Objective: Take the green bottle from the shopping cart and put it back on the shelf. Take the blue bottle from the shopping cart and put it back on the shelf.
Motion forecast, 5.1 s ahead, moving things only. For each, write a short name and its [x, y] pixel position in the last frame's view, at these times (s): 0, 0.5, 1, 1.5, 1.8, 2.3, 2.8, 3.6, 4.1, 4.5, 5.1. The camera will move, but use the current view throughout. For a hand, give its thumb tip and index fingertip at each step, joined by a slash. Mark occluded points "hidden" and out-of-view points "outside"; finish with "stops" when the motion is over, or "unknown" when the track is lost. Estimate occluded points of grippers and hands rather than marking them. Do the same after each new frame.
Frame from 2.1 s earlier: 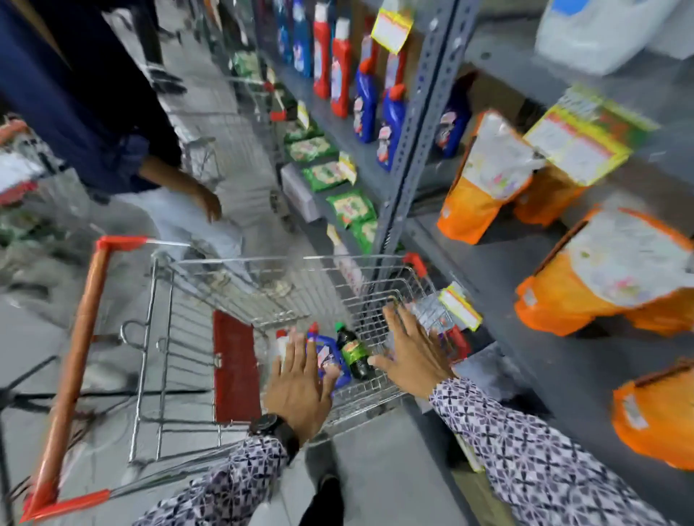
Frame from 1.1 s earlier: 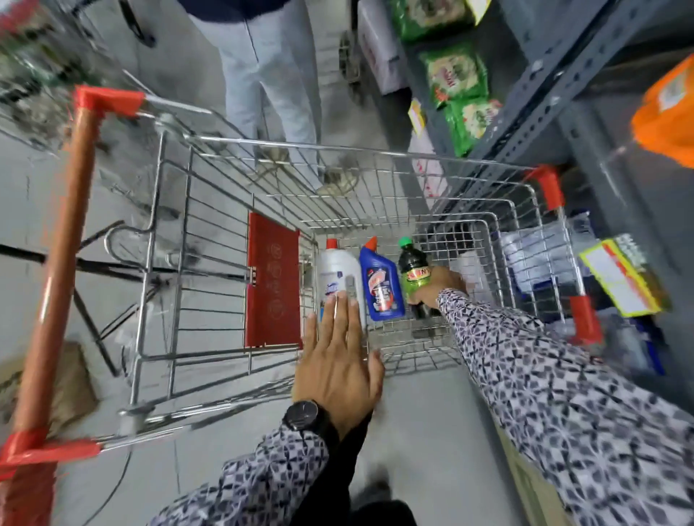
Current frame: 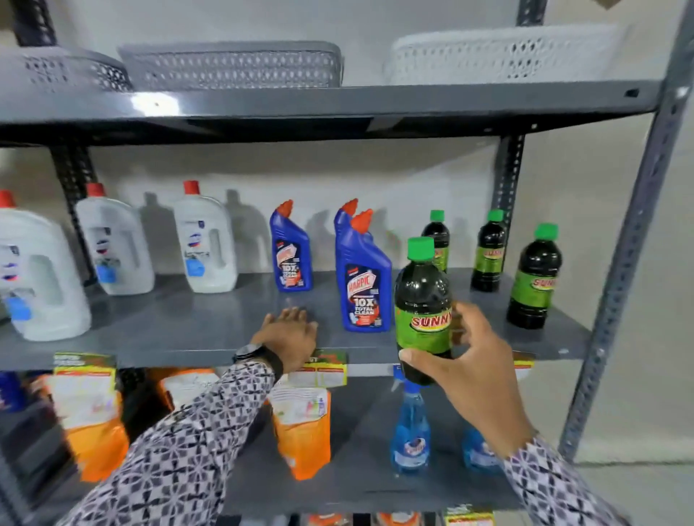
dark bottle with green cap and label: [423, 312] [442, 273] [442, 272] [442, 272] [442, 272] [442, 272] [442, 272] [442, 272] [442, 272] [442, 272] hidden
blue Harpic bottle: outside outside outside outside outside outside outside [260, 372] [286, 277] [279, 272] [276, 273]
left hand: [312, 326]/[303, 312] [314, 323]/[304, 309] [281, 331]/[267, 303] outside outside outside outside [231, 414]/[243, 386] [267, 300]/[269, 285] [265, 293]/[265, 277] outside/[45, 514]
right hand: [403, 358]/[433, 310] [426, 298]/[453, 278] [413, 297]/[445, 259] outside outside outside outside [279, 421]/[274, 389] [290, 309]/[299, 291] [285, 299]/[294, 282] [109, 479]/[104, 445]

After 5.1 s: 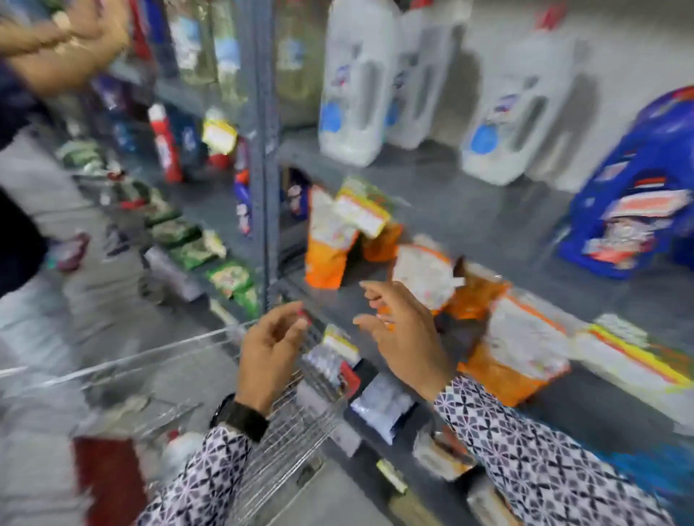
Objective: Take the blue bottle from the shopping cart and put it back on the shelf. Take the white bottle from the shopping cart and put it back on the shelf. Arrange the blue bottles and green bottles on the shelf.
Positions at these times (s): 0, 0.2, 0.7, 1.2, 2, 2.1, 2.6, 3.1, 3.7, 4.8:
blue Harpic bottle: [629, 201] [629, 201] [629, 201] [629, 201] [629, 201] [629, 201] [629, 201] [629, 201] [629, 201] [644, 209]
white Domex bottle: [182, 452] [182, 452] [182, 470] [192, 464] [434, 274] [479, 275] [498, 121] [491, 135] [472, 126] [464, 121]
left hand: [305, 325]/[309, 310] [210, 406]/[212, 396] [172, 490]/[173, 499] [184, 477]/[190, 486] [384, 290]/[403, 263] [424, 295]/[451, 260] [458, 120]/[474, 112] [440, 177]/[455, 145] [424, 171]/[439, 141] [583, 245]/[593, 219]
right hand: [361, 318]/[363, 286] [263, 376]/[265, 357] [219, 468]/[218, 470] [206, 468]/[216, 465] [481, 330]/[488, 302] [534, 344]/[555, 315] [518, 165]/[534, 135] [464, 213]/[498, 176] [448, 197]/[477, 165] [612, 267]/[650, 249]

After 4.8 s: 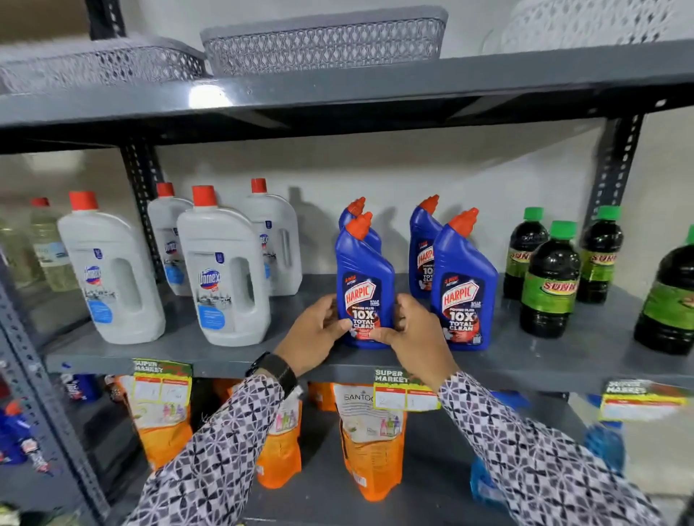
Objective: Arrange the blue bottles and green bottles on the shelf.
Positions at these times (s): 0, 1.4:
dark bottle with green cap and label: [551, 282] [582, 288]
blue Harpic bottle: [364, 286] [382, 287]
left hand: [348, 325]/[347, 301] [579, 317]/[556, 281]
right hand: [368, 333]/[383, 308] [588, 333]/[588, 292]

